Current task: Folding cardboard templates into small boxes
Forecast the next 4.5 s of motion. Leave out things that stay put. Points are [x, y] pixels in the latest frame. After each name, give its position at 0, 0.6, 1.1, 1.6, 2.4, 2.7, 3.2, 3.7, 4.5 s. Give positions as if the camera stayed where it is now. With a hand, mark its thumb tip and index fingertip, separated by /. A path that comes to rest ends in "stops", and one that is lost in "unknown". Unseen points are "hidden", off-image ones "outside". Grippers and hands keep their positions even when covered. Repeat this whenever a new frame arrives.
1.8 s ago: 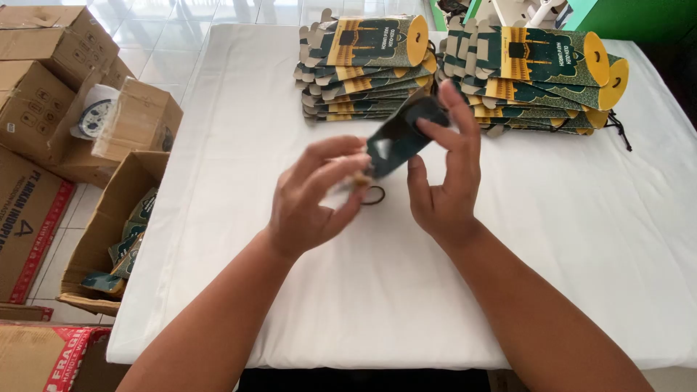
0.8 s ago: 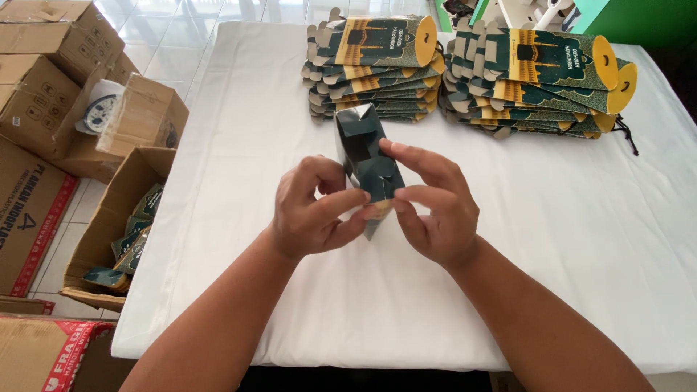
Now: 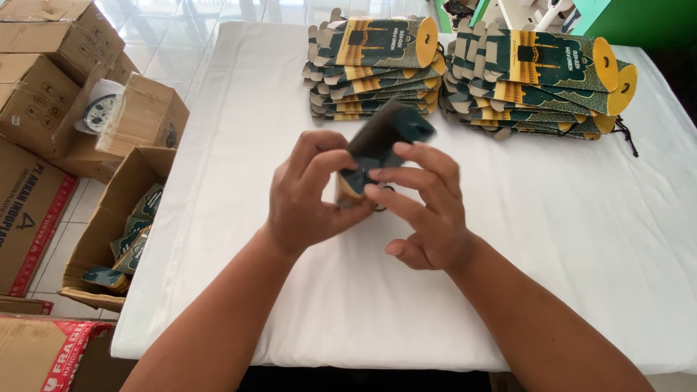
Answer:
green and yellow cardboard gift box: [381, 150] [392, 164] [395, 169] [390, 167] [373, 163] [368, 155] [373, 135] [368, 148] [386, 169]
left hand: [370, 182]/[353, 165] [377, 181]/[359, 175] [385, 191]/[355, 189] [377, 183]/[355, 173] [383, 182]/[379, 172] [374, 169]/[370, 164] [353, 157]/[337, 126] [352, 174]/[322, 130] [381, 220]/[365, 181]
right hand: [393, 263]/[367, 192] [380, 172]/[396, 170] [397, 174]/[405, 183] [427, 176]/[397, 161] [390, 172]/[387, 153] [382, 180]/[390, 152] [403, 157]/[410, 129] [383, 181]/[404, 140] [408, 168]/[418, 153]

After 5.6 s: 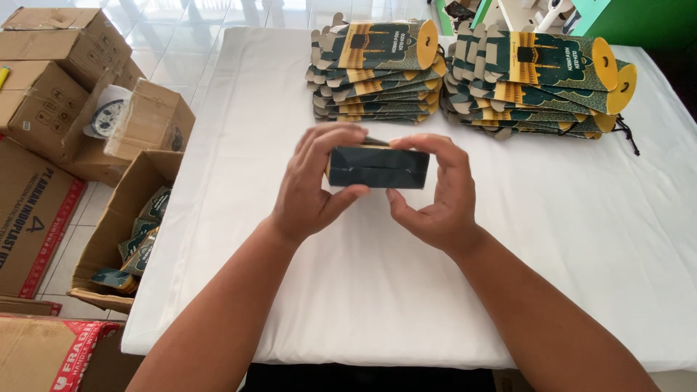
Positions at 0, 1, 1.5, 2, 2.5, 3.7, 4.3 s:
green and yellow cardboard gift box: [377, 166] [385, 161] [385, 106] [367, 144] [378, 175] stops
left hand: [373, 193]/[361, 131] [382, 180]/[364, 133] [348, 139]/[331, 116] [393, 194]/[338, 103] [389, 199]/[365, 129] [393, 206]/[351, 112] [374, 176]/[369, 138]
right hand: [385, 186]/[416, 136] [391, 191]/[434, 126] [403, 142]/[422, 120] [393, 175]/[412, 117] [392, 223]/[396, 186] [411, 170]/[405, 147] [407, 165]/[406, 141]

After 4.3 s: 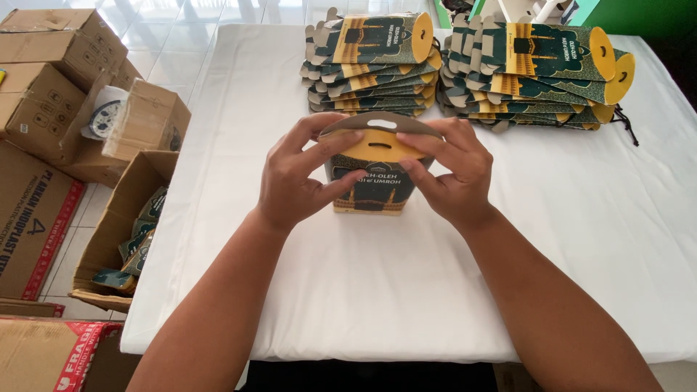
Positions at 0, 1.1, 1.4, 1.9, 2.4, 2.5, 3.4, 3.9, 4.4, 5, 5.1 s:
green and yellow cardboard gift box: [375, 170] [376, 169] [374, 176] [371, 179] [377, 179] [376, 180] [126, 109] hidden hidden hidden hidden
green and yellow cardboard gift box: [544, 51] [544, 51] [544, 51] [544, 51] [544, 51] [544, 51] [544, 51] [544, 51] [544, 51] [531, 56] [529, 55]
left hand: [369, 172]/[362, 134] [367, 168]/[349, 114] [365, 171]/[354, 153] [370, 174]/[368, 161] [368, 170]/[363, 164] [368, 170]/[363, 163] [118, 146]/[86, 125] [106, 150]/[86, 153] [372, 180]/[363, 144] [368, 172]/[359, 153] [369, 173]/[359, 154]
right hand: [401, 160]/[400, 136] [402, 160]/[410, 111] [400, 162]/[407, 151] [383, 168]/[381, 147] [400, 162]/[417, 150] [399, 164]/[417, 150] [383, 187]/[396, 121] [375, 200]/[373, 140] [397, 151]/[409, 123] [542, 89]/[537, 62] [538, 90]/[533, 74]

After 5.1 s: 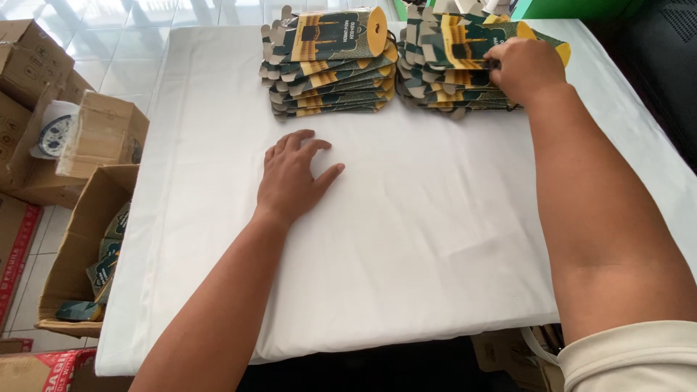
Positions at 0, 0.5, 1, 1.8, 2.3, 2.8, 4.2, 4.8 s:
green and yellow cardboard gift box: [479, 41] [436, 10] [281, 108] [307, 141] [313, 136] [317, 145] [320, 149] [324, 150]
left hand: [340, 166]/[329, 148] [339, 156]/[329, 122] [290, 120]/[298, 112] [340, 210]/[298, 94] [346, 166]/[299, 120] [333, 186]/[251, 108] [331, 166]/[336, 138] [333, 178]/[325, 152]
right hand: [492, 74]/[487, 59] [455, 32]/[442, 22] [313, 184]/[312, 141] [332, 189]/[324, 127] [361, 152]/[407, 82] [362, 162]/[356, 138] [351, 189]/[375, 150] [356, 184]/[355, 161]

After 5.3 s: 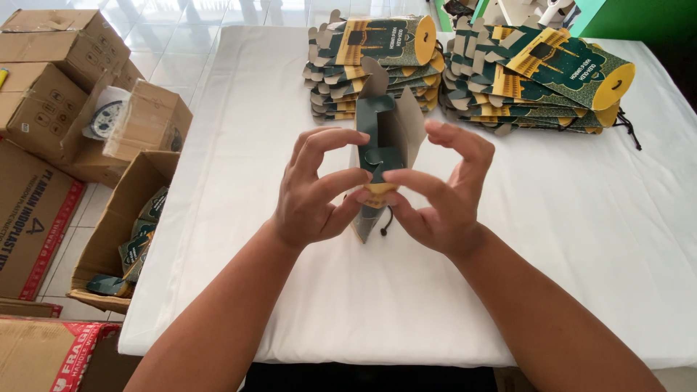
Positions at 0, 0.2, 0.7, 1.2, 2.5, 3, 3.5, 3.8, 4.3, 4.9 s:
green and yellow cardboard gift box: [383, 156] [382, 155] [389, 153] [390, 136] [372, 159] [370, 153] [377, 132] [395, 152] stops
left hand: [367, 190]/[373, 179] [366, 191]/[370, 177] [361, 180]/[333, 109] [371, 171]/[352, 128] [371, 196]/[368, 184] [378, 209]/[362, 178] [359, 157]/[337, 132] [369, 168]/[360, 150] [375, 175]/[371, 164] [381, 180]/[354, 178]
right hand: [386, 194]/[386, 176] [382, 194]/[376, 178] [366, 210]/[409, 164] [423, 141]/[418, 131] [378, 202]/[389, 185] [386, 219]/[371, 179] [429, 195]/[467, 140] [405, 167]/[404, 135] [384, 164]/[397, 168] [389, 166]/[402, 170]

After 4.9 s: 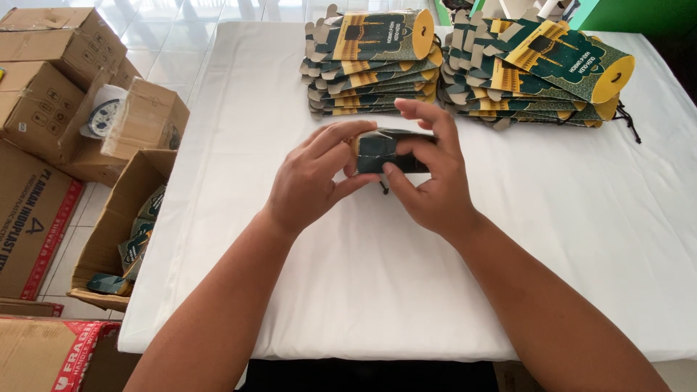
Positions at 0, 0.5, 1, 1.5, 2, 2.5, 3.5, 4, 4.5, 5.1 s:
green and yellow cardboard gift box: [392, 151] [390, 149] [369, 152] [368, 149] [365, 143] [363, 135] [362, 133] [386, 161] stops
left hand: [378, 175]/[351, 174] [375, 171]/[347, 174] [368, 169]/[375, 150] [380, 176]/[381, 155] [380, 169]/[371, 162] [373, 162]/[368, 134] [349, 150]/[304, 118] [386, 210]/[388, 171] [383, 205]/[373, 172] [378, 204]/[365, 169]
right hand: [386, 162]/[399, 166] [388, 158]/[396, 160] [381, 169]/[375, 141] [379, 164]/[380, 149] [374, 172]/[378, 140] [383, 160]/[382, 133] [379, 166]/[398, 135] [409, 164]/[404, 125] [388, 172]/[399, 145] [397, 156]/[408, 139]

